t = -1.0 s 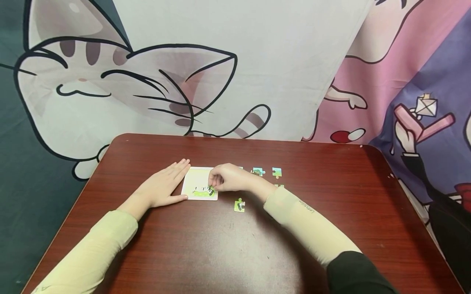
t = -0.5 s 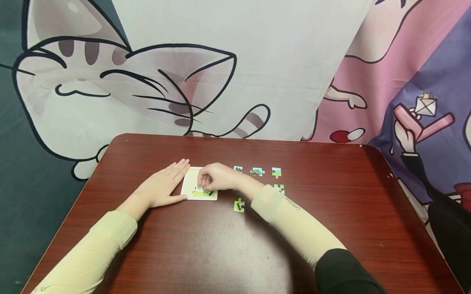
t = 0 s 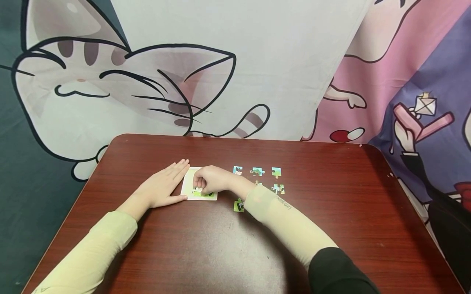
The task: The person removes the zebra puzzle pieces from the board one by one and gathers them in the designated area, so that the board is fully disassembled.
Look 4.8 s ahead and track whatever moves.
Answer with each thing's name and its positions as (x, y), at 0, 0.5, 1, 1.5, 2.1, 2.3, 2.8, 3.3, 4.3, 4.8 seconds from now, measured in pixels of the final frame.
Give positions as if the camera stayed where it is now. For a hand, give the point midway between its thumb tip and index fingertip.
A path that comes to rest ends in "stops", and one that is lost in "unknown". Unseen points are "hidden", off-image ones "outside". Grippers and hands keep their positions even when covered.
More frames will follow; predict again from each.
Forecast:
green puzzle edge piece with zebra legs: (199, 193) (199, 192) (198, 192) (199, 192) (200, 192) (200, 192) (201, 192) (202, 188) (234, 183) (248, 189)
right hand: (198, 191) (199, 192) (198, 192) (198, 191) (197, 189) (197, 189) (197, 188) (197, 184) (230, 179) (244, 185)

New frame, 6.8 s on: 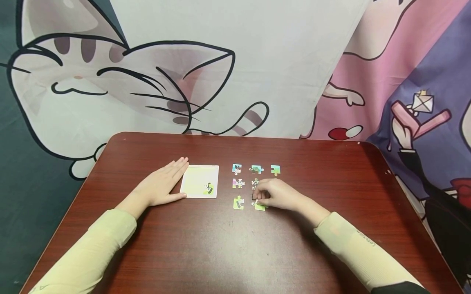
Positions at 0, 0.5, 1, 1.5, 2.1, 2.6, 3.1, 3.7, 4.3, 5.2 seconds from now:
green puzzle corner piece with black-and-white marking: (209, 189) (209, 189) (209, 189) (209, 189) (209, 189) (209, 188) (209, 188) (209, 188) (208, 187) (241, 182)
right hand: (256, 202) (254, 202) (248, 195) (228, 187) (209, 186) (207, 190) (207, 191) (206, 191) (204, 186) (240, 179)

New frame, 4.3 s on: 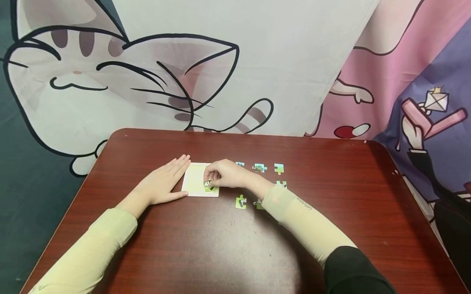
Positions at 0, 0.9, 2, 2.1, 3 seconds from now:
green puzzle corner piece with black-and-white marking: (210, 186) (244, 182) (282, 201) (284, 203) (284, 205)
right hand: (206, 184) (243, 179) (281, 198) stops

